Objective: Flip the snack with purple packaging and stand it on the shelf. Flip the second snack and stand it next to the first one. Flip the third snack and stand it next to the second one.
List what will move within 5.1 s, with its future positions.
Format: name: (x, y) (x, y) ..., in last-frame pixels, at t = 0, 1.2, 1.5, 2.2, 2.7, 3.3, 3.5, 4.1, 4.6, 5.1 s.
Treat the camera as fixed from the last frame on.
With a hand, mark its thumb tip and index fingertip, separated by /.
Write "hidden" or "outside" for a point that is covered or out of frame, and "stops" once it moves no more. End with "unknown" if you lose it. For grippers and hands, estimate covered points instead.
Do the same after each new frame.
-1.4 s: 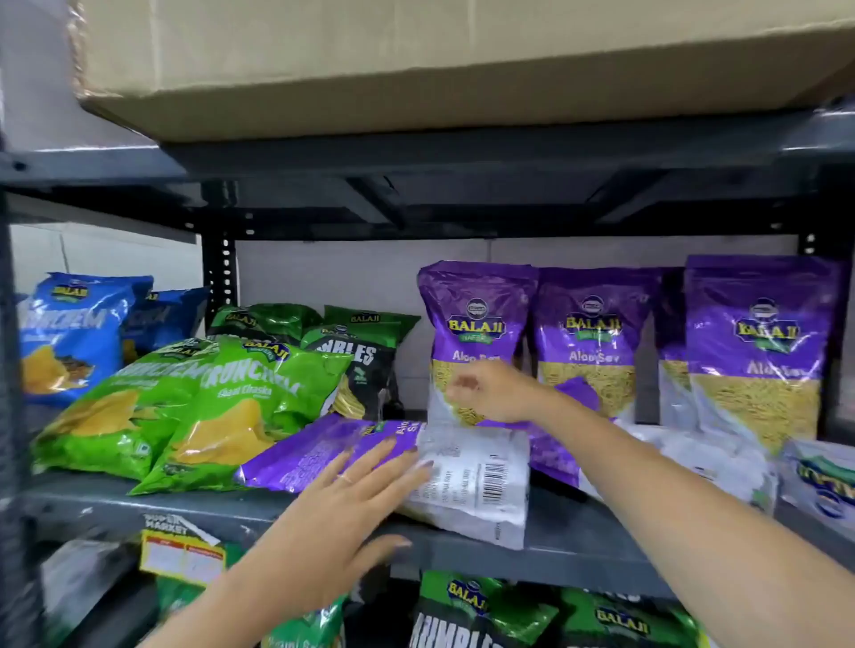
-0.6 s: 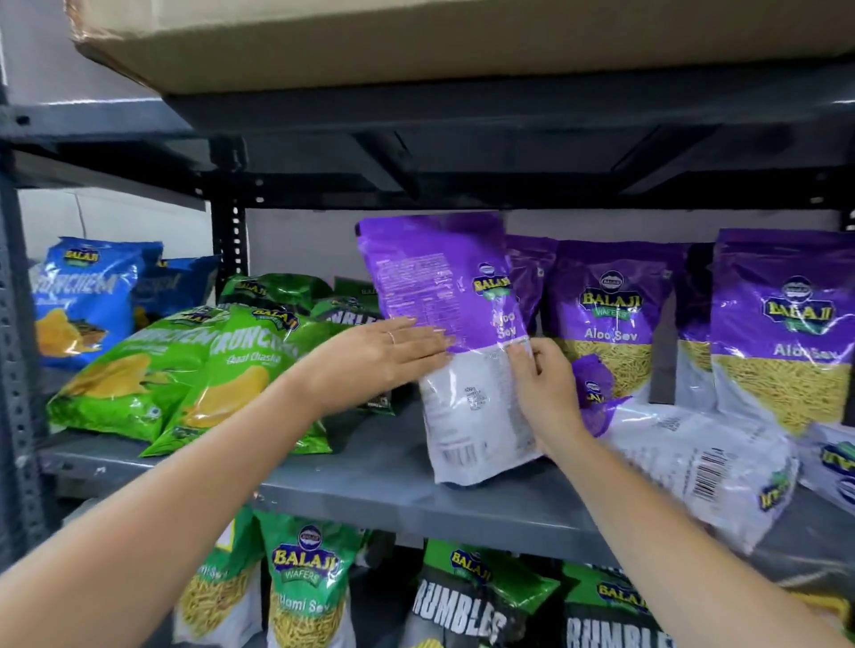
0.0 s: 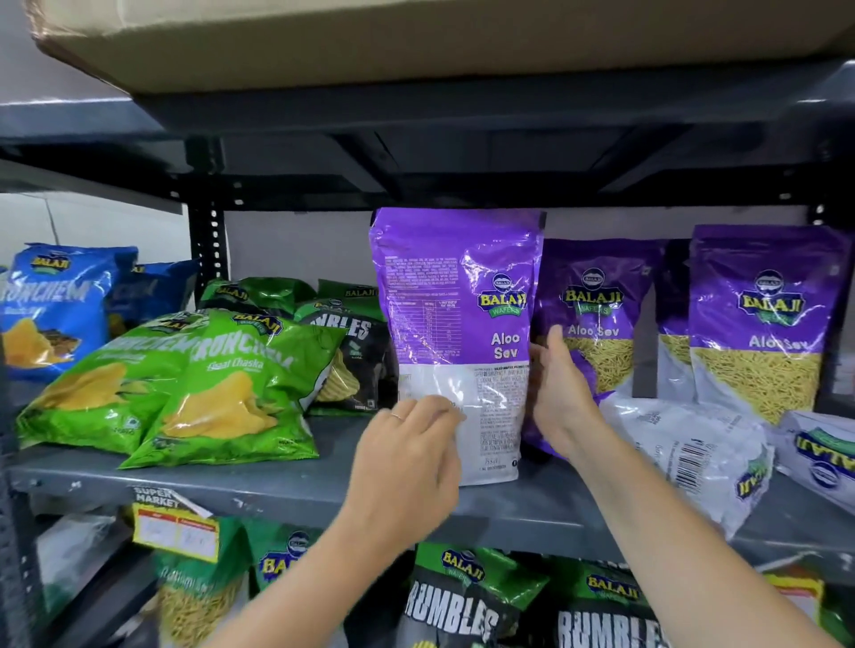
purple Aloo Sev snack pouch: (661, 448) (661, 448) (661, 448) (664, 382) (655, 354) (666, 350) (666, 349) (666, 358) (618, 349) (611, 346)
left hand: (445, 444)/(460, 417) (429, 390)/(430, 371) (499, 391)/(484, 341) (687, 510)/(728, 465) (669, 507)/(678, 432) (667, 513)/(666, 429) (699, 484)/(688, 423) (691, 391)/(639, 378) (568, 373)/(555, 375) (800, 534)/(729, 411)
right hand: (548, 324)/(505, 343) (463, 441)/(498, 379) (568, 332)/(606, 302) (689, 362)/(682, 381) (718, 346)/(689, 368) (765, 224)/(736, 237) (781, 281)/(700, 304) (717, 367)/(719, 331) (653, 403)/(653, 384) outside

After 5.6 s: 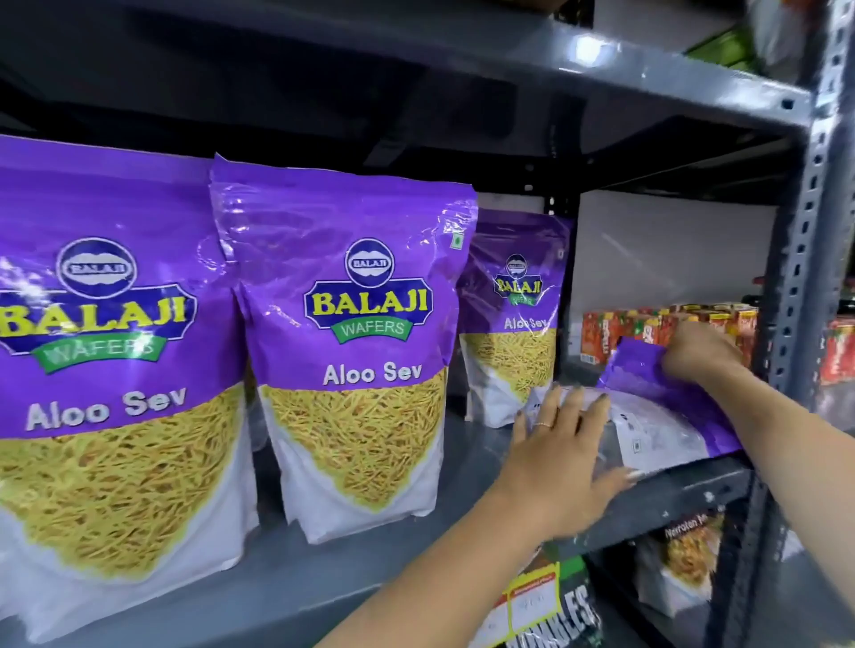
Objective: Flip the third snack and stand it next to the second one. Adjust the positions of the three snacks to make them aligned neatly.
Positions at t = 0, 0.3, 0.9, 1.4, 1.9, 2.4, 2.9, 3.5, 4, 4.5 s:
purple Aloo Sev snack pouch: (354, 350) (354, 350) (354, 350) (354, 350) (354, 350) (354, 350) (354, 350) (354, 350) (354, 350) (374, 354)
purple Aloo Sev snack pouch: (648, 412) (637, 366) (588, 327) (550, 333) (553, 336) (589, 334) (562, 337) (558, 339) (570, 341) (570, 341)
left hand: (629, 466)/(602, 391) (636, 471)/(586, 407) (581, 384)/(519, 339) (533, 365)/(525, 352) (531, 372)/(513, 352) (653, 455)/(579, 381) (543, 380)/(524, 381) (525, 378)/(506, 377) (339, 505)/(292, 340) (350, 524)/(343, 359)
right hand: (674, 364)/(678, 360) (676, 263)/(674, 262) (598, 192)/(589, 179) (613, 189)/(654, 133) (590, 357)/(570, 358) (613, 382)/(595, 380) (583, 411)/(580, 356) (577, 423)/(595, 364) (397, 481)/(440, 393) (407, 474)/(425, 412)

